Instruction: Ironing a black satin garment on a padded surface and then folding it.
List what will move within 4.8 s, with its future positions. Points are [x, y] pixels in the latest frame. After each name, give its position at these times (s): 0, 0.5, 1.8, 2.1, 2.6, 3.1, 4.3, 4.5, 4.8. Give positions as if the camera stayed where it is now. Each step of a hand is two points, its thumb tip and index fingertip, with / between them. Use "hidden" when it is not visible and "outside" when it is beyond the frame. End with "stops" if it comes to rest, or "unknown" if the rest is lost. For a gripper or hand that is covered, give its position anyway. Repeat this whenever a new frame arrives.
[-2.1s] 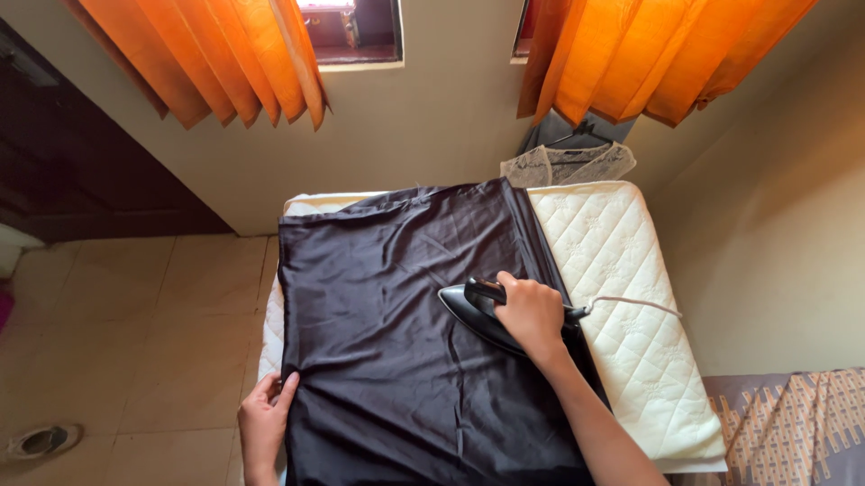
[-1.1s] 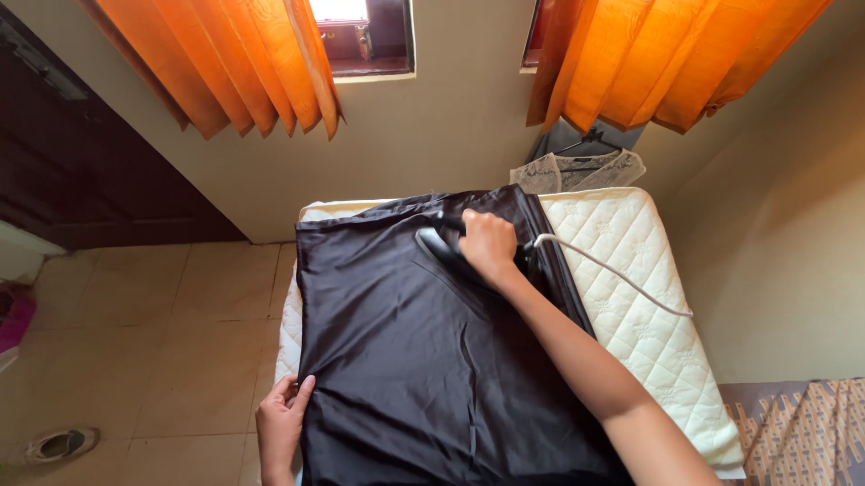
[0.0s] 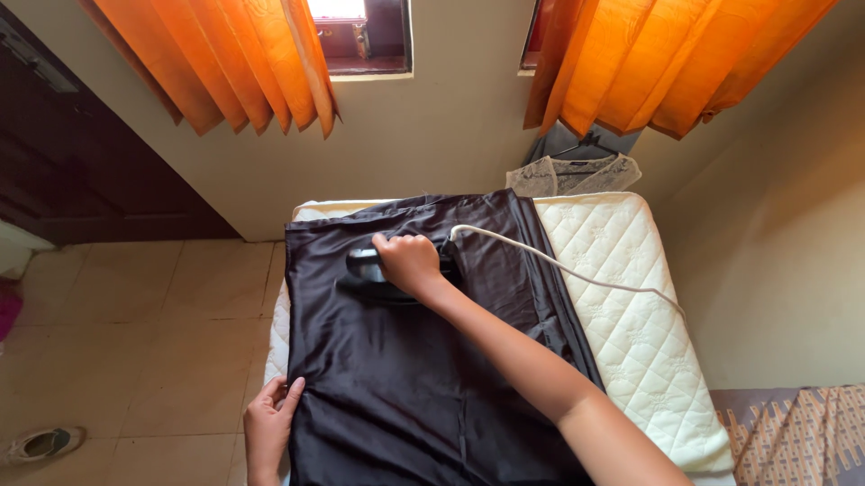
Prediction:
black electric iron: [397, 273] [401, 268] [406, 275] [404, 285] [408, 286] [411, 294] [406, 367] [393, 345] [400, 357]
right hand: [392, 256]/[389, 251] [396, 252]/[394, 241] [401, 259]/[400, 250] [398, 270]/[398, 263] [403, 273]/[402, 263] [406, 283]/[404, 273] [401, 372]/[400, 359] [387, 336]/[386, 334] [389, 360]/[392, 348]

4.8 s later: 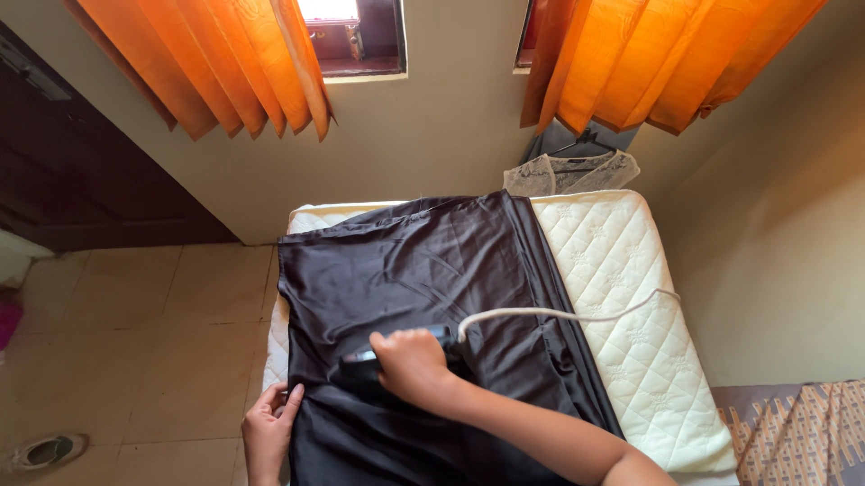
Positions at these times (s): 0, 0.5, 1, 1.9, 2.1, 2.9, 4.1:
black electric iron: [397, 364] [398, 334] [457, 383] [497, 382] [549, 351] [636, 247] [636, 272]
left hand: [301, 390]/[297, 392] [301, 390]/[298, 392] [303, 390]/[298, 392] [302, 390]/[299, 393] [302, 391]/[298, 394] [299, 392]/[296, 393] [308, 259]/[295, 262]
right hand: [386, 368]/[389, 355] [391, 323]/[388, 320] [452, 395]/[449, 370] [497, 374]/[494, 362] [550, 332]/[555, 328] [591, 256]/[614, 245] [594, 295]/[599, 282]

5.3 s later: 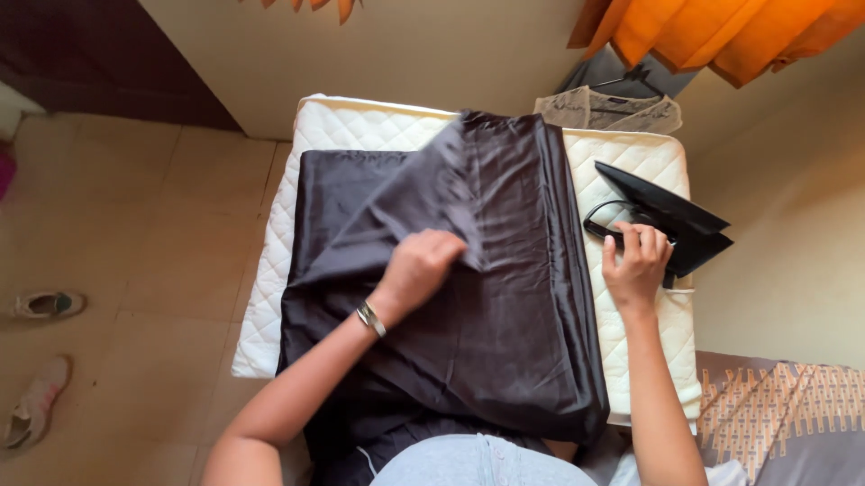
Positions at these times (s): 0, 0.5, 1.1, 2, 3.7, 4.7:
black satin garment: [443, 290] [448, 287] [450, 287] [452, 288] [433, 339] [443, 285]
left hand: [452, 256]/[464, 251] [480, 353]/[498, 324] [492, 352]/[515, 335] [496, 348]/[521, 335] [115, 247]/[81, 250] [326, 188]/[295, 188]
right hand: [609, 239]/[616, 226] [615, 240]/[621, 228] [618, 242]/[623, 230] [620, 243]/[624, 230] [710, 300]/[668, 295] [539, 200]/[561, 173]

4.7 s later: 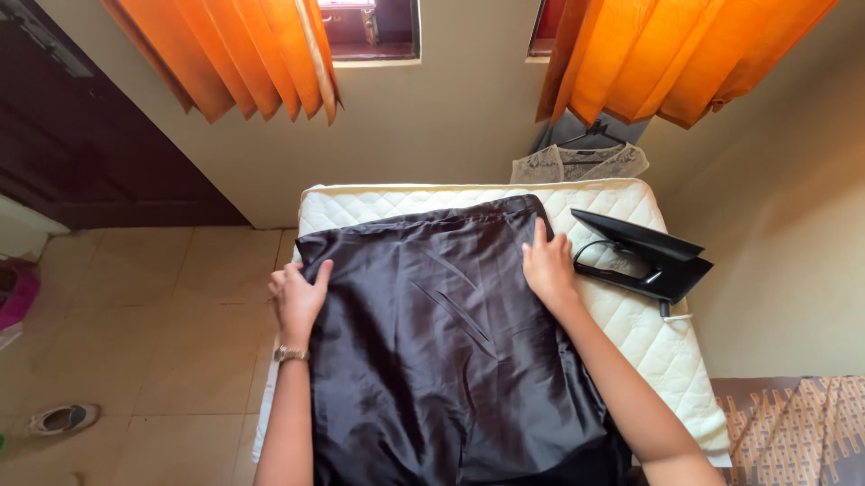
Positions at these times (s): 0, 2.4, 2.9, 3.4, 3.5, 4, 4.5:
black satin garment: [449, 340] [443, 297] [447, 307] stops
left hand: [329, 263]/[300, 267] [314, 435]/[331, 429] unknown
right hand: [525, 247]/[540, 220] [618, 405]/[599, 406] [603, 441]/[607, 447] [605, 416]/[595, 424] [595, 360]/[587, 381] [490, 339]/[489, 301] [492, 340]/[491, 302]

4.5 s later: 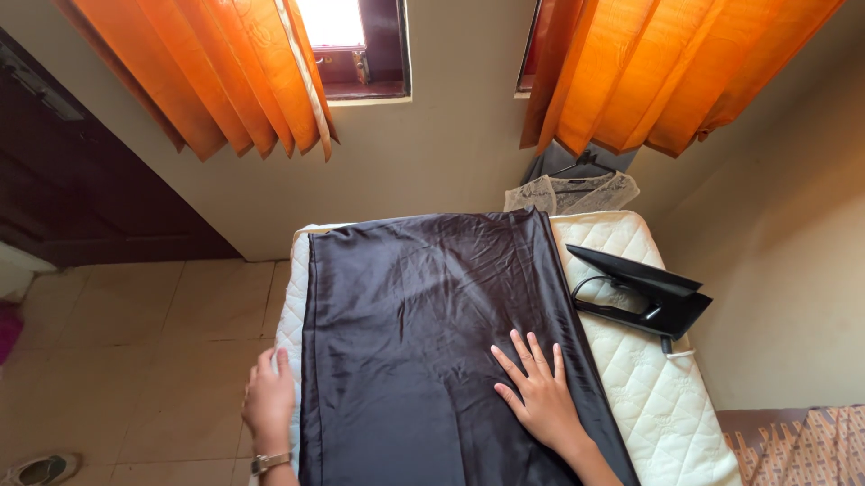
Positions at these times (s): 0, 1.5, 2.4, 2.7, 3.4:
black electric iron: [639, 293] [616, 271] [632, 290] [644, 289] [644, 289]
left hand: [282, 351]/[277, 354] [299, 354]/[281, 345] [348, 353]/[300, 341] [326, 328]/[305, 321] [337, 256]/[328, 245]
right hand: [495, 388]/[493, 348] [633, 294]/[626, 262] [641, 264]/[642, 246] [716, 449]/[731, 479] outside

